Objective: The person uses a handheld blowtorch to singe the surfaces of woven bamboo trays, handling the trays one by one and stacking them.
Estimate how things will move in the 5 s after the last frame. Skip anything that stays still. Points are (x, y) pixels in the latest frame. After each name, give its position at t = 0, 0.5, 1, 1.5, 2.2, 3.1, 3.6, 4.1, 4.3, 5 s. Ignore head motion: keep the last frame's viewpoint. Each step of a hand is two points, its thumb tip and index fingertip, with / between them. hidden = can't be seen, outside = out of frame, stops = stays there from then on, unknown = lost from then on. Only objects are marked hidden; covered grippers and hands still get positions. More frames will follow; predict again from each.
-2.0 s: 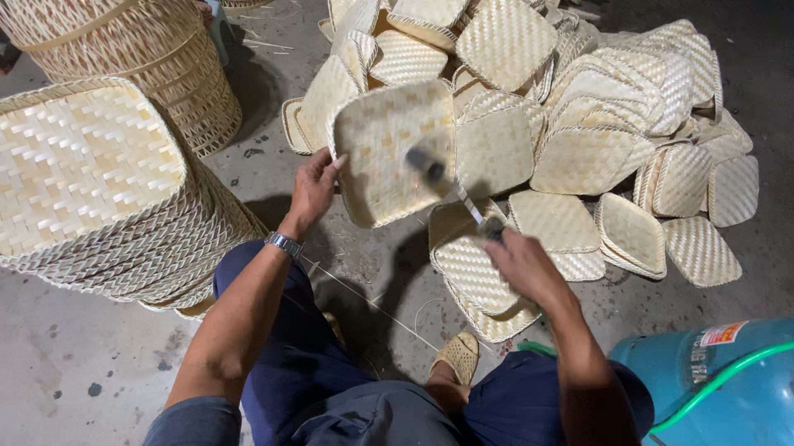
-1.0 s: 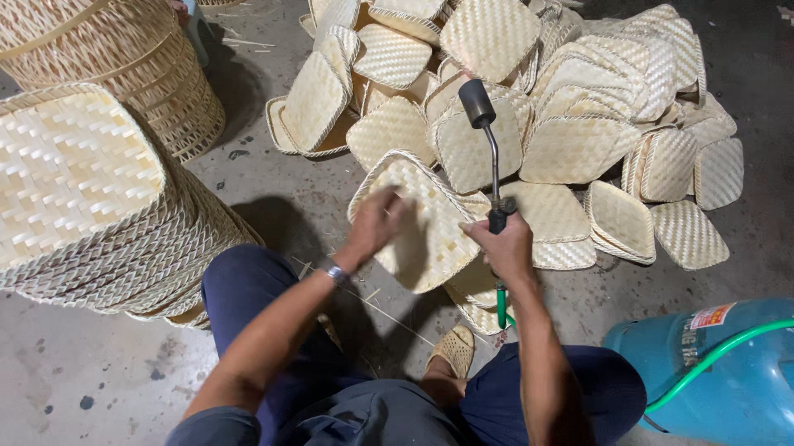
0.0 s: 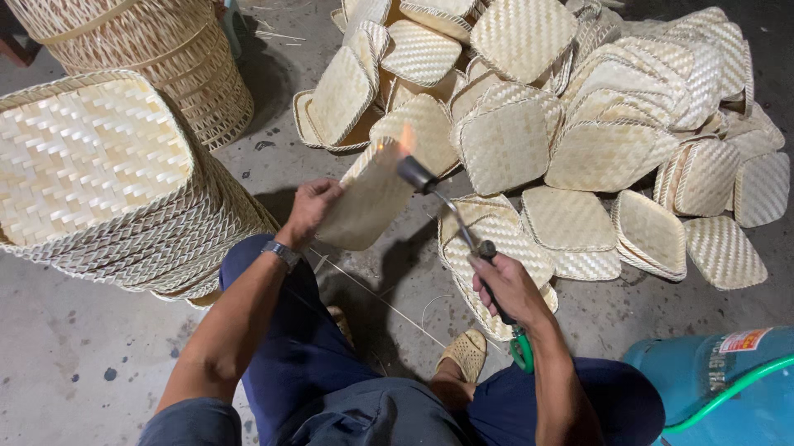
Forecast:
handheld gas blowtorch: (463, 228) (455, 221) (449, 222) (470, 221) (430, 244) (487, 222) (519, 197) (489, 204) (467, 204) (523, 210)
square woven bamboo tray: (366, 196) (374, 174) (387, 164) (381, 144) (355, 123) (336, 109) (365, 136) (383, 140) (392, 147) (361, 127)
left hand: (346, 187)/(348, 190) (328, 174)/(333, 179) (324, 171)/(331, 172) (315, 160)/(323, 166) (304, 154)/(313, 151) (263, 136)/(276, 118) (280, 133)/(287, 140) (331, 148)/(345, 149) (351, 151)/(365, 145) (334, 111)/(344, 111)
right hand: (476, 257)/(478, 279) (475, 255)/(475, 276) (467, 257)/(467, 278) (472, 261)/(473, 282) (454, 279)/(457, 296) (500, 263)/(502, 287) (528, 230)/(532, 255) (504, 238)/(510, 263) (487, 238)/(496, 262) (528, 240)/(531, 261)

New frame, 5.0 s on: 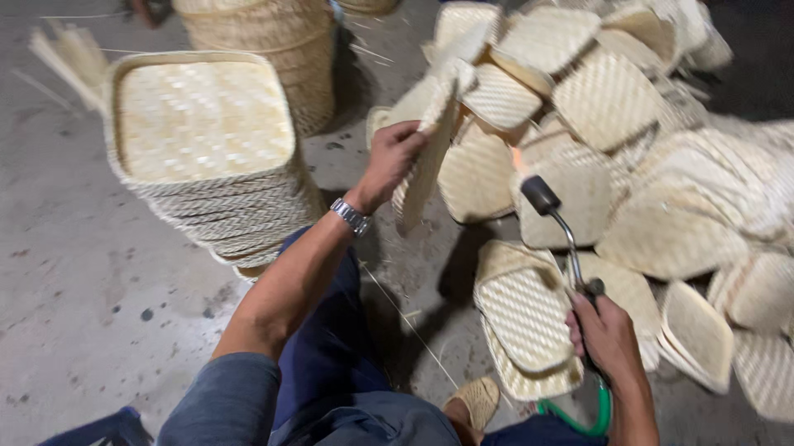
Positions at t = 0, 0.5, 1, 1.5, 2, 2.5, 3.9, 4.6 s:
handheld gas blowtorch: (576, 266) (585, 257) (576, 254) (611, 254) (682, 284) (677, 279) (550, 247) (569, 268)
square woven bamboo tray: (428, 149) (273, 22) (222, 102) (199, 118) stops
square woven bamboo tray: (527, 318) (527, 318) (527, 318) (527, 318) (527, 318) (541, 310) (470, 206) (471, 169)
left hand: (422, 130)/(430, 132) (264, 93)/(262, 91) (208, 165)/(217, 160) (265, 192)/(258, 148) (495, 307)/(490, 289) (490, 300)/(481, 300) (416, 217)/(418, 205) (413, 196)/(413, 187)
right hand: (574, 297)/(572, 318) (583, 287)/(579, 309) (576, 287)/(572, 308) (609, 285)/(604, 305) (660, 312)/(653, 320) (655, 316)/(646, 320) (544, 269)/(547, 290) (562, 295)/(563, 318)

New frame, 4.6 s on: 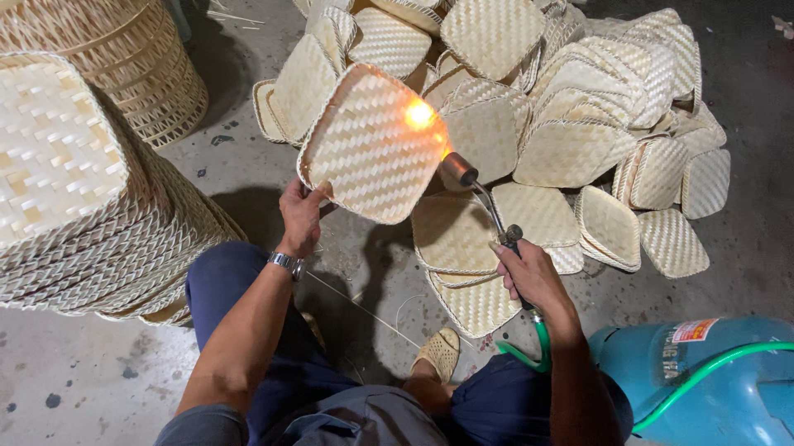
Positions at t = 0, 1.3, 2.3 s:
handheld gas blowtorch: (496, 219) (521, 191) (460, 228)
square woven bamboo tray: (373, 144) (429, 221) (406, 194)
left hand: (325, 184)/(323, 173) (344, 199)/(313, 174) (355, 178)/(362, 175)
right hand: (496, 248)/(502, 269) (493, 239)/(512, 240) (467, 263)/(476, 287)

